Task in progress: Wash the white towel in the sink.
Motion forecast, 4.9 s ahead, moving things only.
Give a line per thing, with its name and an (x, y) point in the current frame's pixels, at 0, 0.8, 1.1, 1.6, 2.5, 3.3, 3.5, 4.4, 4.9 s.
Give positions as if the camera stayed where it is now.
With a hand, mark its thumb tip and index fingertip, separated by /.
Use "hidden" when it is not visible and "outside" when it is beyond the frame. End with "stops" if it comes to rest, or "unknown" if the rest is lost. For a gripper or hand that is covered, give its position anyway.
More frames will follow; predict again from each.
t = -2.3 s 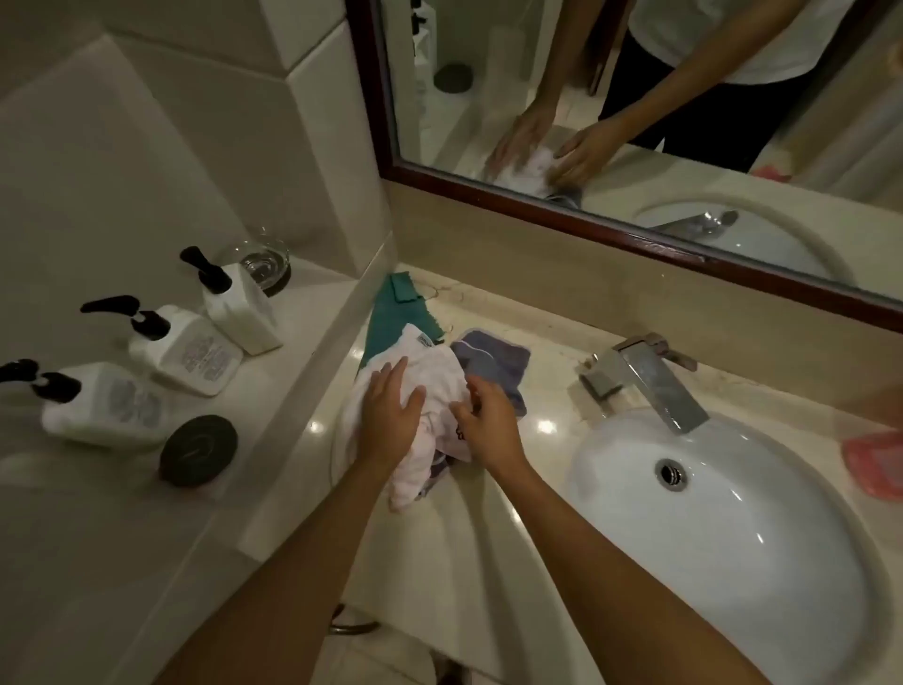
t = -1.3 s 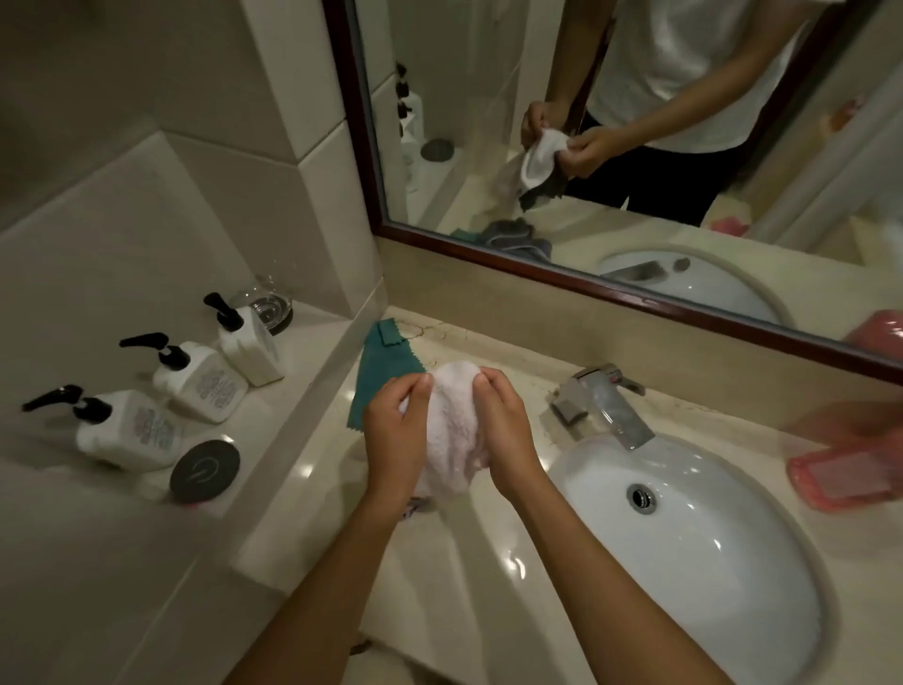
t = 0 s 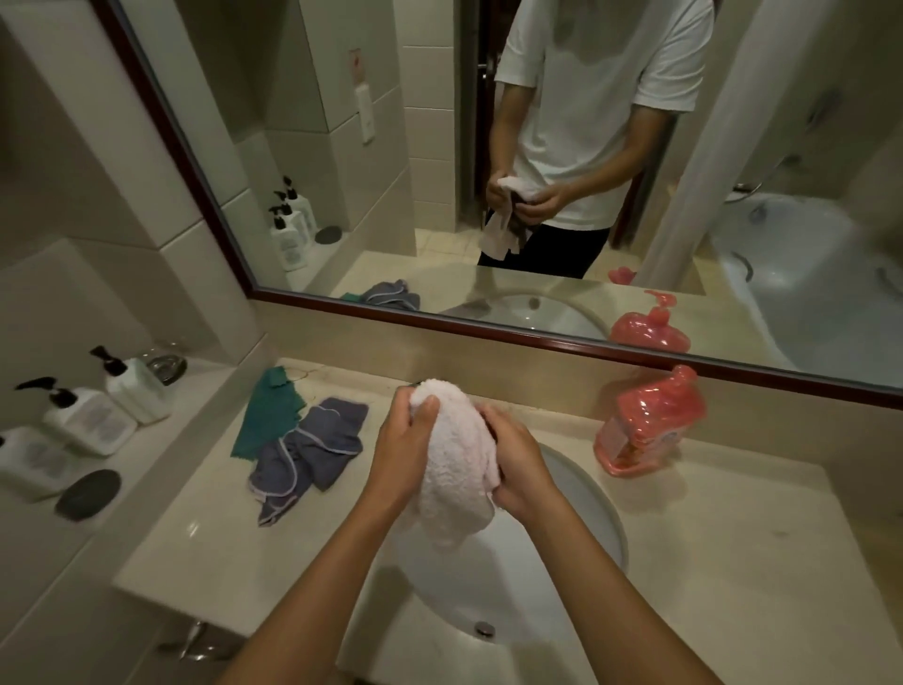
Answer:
white towel: (454, 460) (278, 444) (252, 461) (183, 451) (293, 402) (477, 427) (457, 461) (433, 499) (449, 480)
dark gray cloth: hidden (360, 431) (331, 433) (319, 430) hidden (299, 461) stops
left hand: (428, 393)/(428, 398) (253, 392)/(244, 409) (236, 404)/(224, 418) (179, 391)/(164, 399) (289, 322)/(276, 337) (482, 387)/(484, 400) (462, 365)/(487, 390) (433, 465)/(425, 479) (429, 454)/(434, 450)
right hand: (454, 408)/(441, 418) (288, 398)/(263, 412) (273, 411)/(265, 413) (278, 378)/(278, 380) (316, 348)/(319, 361) (503, 325)/(494, 327) (508, 361)/(501, 353) (457, 461)/(442, 471) (454, 395)/(452, 386)

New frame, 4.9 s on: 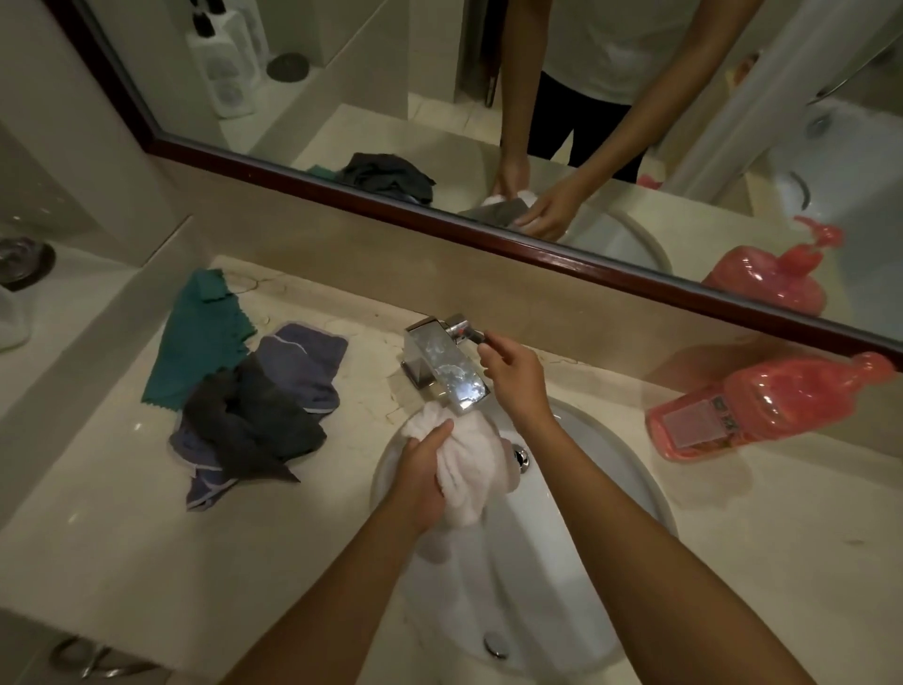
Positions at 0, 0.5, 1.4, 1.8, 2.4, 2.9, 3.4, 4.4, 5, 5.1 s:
white towel: (466, 462) (475, 449) (458, 447) (477, 460) (465, 460) (459, 446) (466, 458) (456, 447) stops
left hand: (439, 425)/(445, 417) (429, 401)/(449, 390) (431, 426)/(450, 428) (427, 449)/(445, 465) (460, 428)/(446, 423) (438, 434)/(440, 417) (447, 430)/(450, 429) (440, 421)/(443, 424) (444, 436)/(444, 424) (436, 424)/(447, 420)
right hand: (485, 348)/(479, 333) (489, 333)/(478, 328) (481, 432)/(476, 424) (501, 433)/(493, 418) (478, 430)/(475, 416) (473, 431)/(463, 426) (488, 431)/(471, 430) (477, 410)/(458, 430) (463, 421)/(455, 422) (461, 425)/(461, 417)

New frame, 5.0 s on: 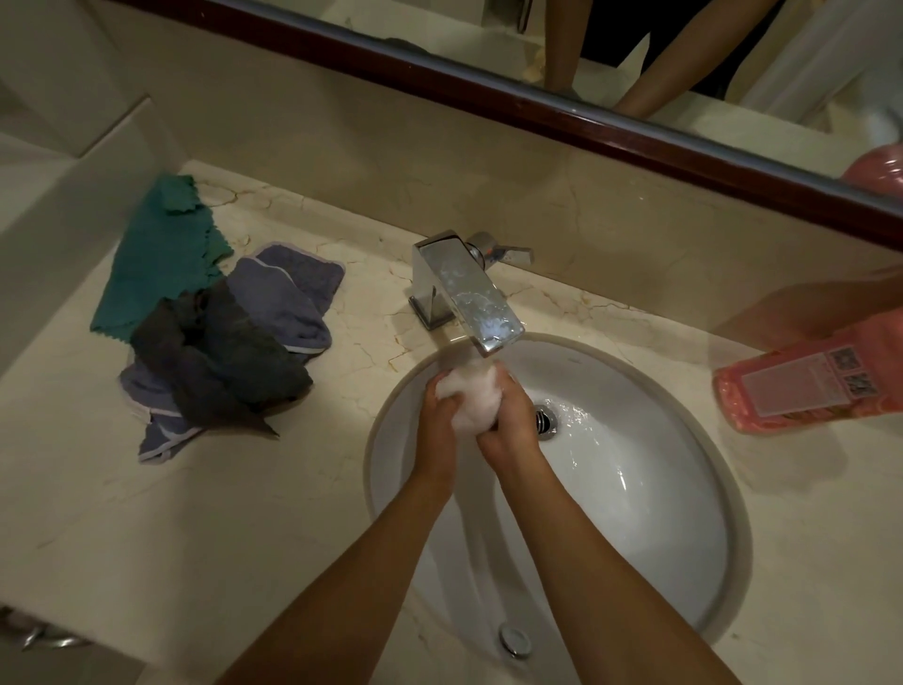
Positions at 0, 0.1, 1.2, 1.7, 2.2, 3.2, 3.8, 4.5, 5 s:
white towel: (473, 397) (469, 400) (479, 398) (491, 409) (489, 406) (483, 394) (488, 395) (488, 404) (501, 415)
left hand: (460, 389)/(460, 374) (450, 374)/(464, 370) (455, 365)/(467, 368) (460, 374)/(474, 378) (470, 356)/(489, 376) (454, 358)/(474, 368) (455, 367)/(476, 372) (438, 361)/(464, 370) (443, 366)/(464, 368)
right hand: (483, 373)/(473, 374) (481, 377)/(480, 369) (493, 368)/(474, 378) (496, 377)/(471, 382) (506, 373)/(490, 371) (495, 364)/(485, 365) (502, 363)/(488, 374) (559, 259)/(524, 248) (569, 326)/(524, 315)

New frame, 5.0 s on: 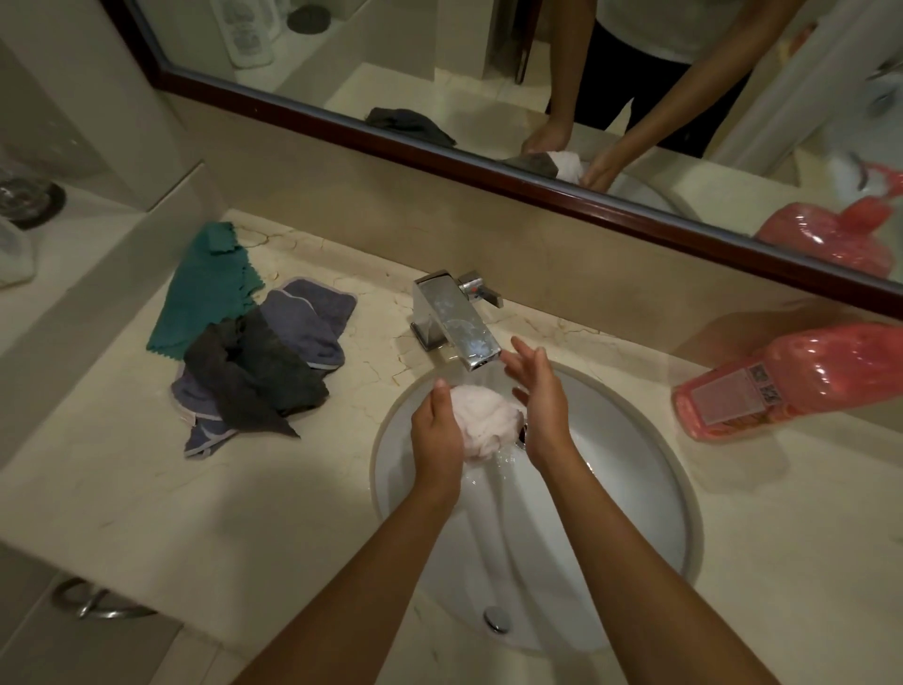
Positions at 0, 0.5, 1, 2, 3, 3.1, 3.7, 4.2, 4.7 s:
white towel: (484, 421) (601, 470) (708, 543) (668, 484) (661, 515) (660, 503) (683, 408) (677, 450) (704, 466)
left hand: (436, 380)/(454, 382) (619, 464)/(610, 423) (710, 466)/(703, 472) (719, 346)/(733, 387) (620, 278)/(721, 372) (655, 285)/(736, 393) (629, 331)/(721, 366) (638, 305)/(723, 382) (692, 326)/(776, 411)
right hand: (539, 348)/(504, 339) (639, 438)/(609, 440) (764, 490)/(747, 507) (804, 385)/(744, 384) (698, 389)/(666, 391) (697, 397)/(659, 398) (809, 413)/(789, 382) (790, 343)/(758, 399) (797, 329)/(733, 352)

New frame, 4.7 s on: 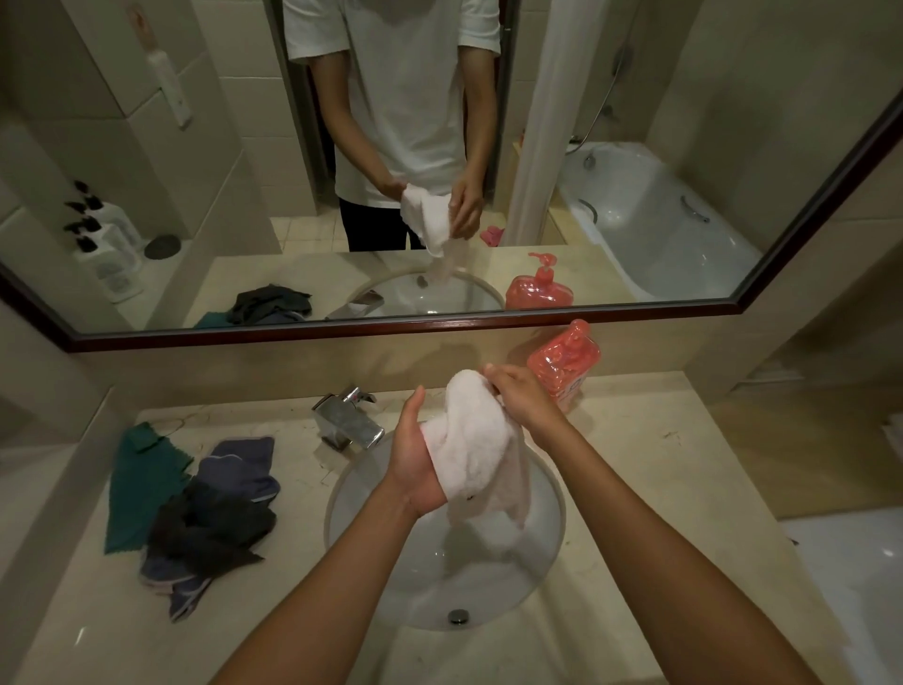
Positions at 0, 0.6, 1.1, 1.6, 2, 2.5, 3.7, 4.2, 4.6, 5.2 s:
white towel: (477, 445) (523, 410) (563, 373) (558, 372) (558, 371) (553, 377) (397, 413) (381, 411) (400, 409) (429, 400)
left hand: (431, 388)/(492, 406) (474, 360)/(525, 368) (516, 343)/(567, 341) (511, 347)/(556, 344) (510, 347)/(556, 344) (498, 349)/(543, 351) (319, 352)/(401, 364) (305, 349)/(392, 353) (334, 357)/(406, 362) (399, 387)/(453, 376)
right hand: (489, 366)/(478, 384) (592, 349)/(572, 356) (568, 312)/(561, 333) (570, 318)/(556, 338) (570, 320)/(561, 343) (573, 307)/(565, 326) (424, 396)/(398, 408) (438, 404)/(412, 438) (449, 370)/(417, 381) (453, 345)/(440, 375)

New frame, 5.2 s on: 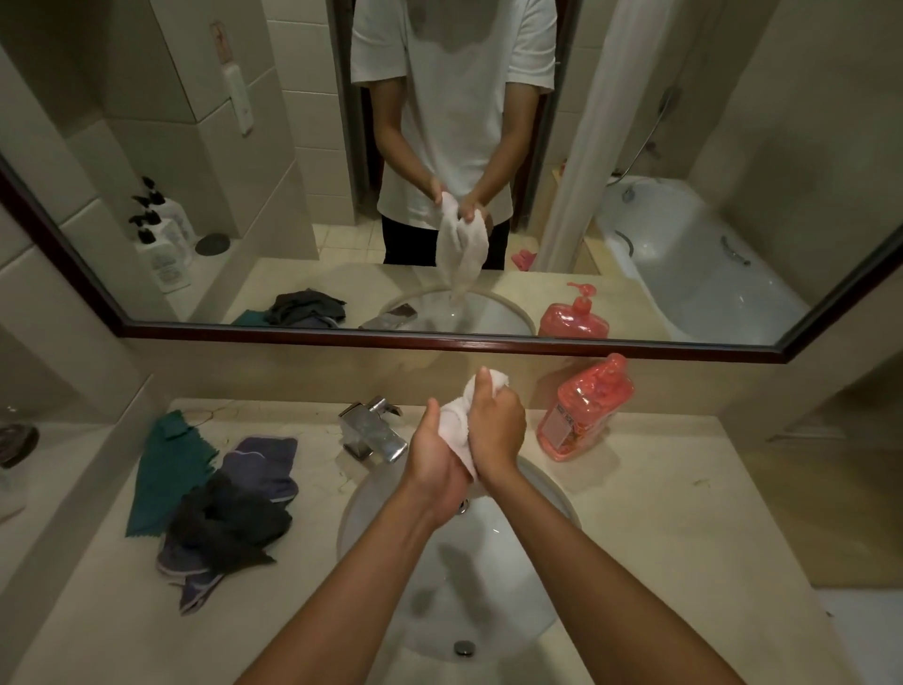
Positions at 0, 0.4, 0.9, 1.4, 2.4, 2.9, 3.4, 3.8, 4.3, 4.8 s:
white towel: (463, 421) (468, 422) (477, 433) (478, 439) (479, 428) (473, 415) (475, 421) (472, 423) (478, 413) (472, 411)
left hand: (435, 404)/(489, 398) (446, 390)/(499, 403) (468, 413)/(501, 418) (469, 415)/(500, 424) (460, 391)/(491, 414) (457, 393)/(469, 416) (460, 394)/(476, 412) (456, 400)/(471, 415) (461, 394)/(478, 408) (452, 386)/(465, 399)
right hand: (491, 367)/(475, 396) (481, 401)/(462, 417) (497, 381)/(477, 403) (491, 389)/(471, 410) (505, 370)/(486, 396) (496, 378)/(476, 407) (495, 374)/(479, 402) (489, 383)/(470, 406) (492, 372)/(474, 395) (481, 385)/(461, 404)

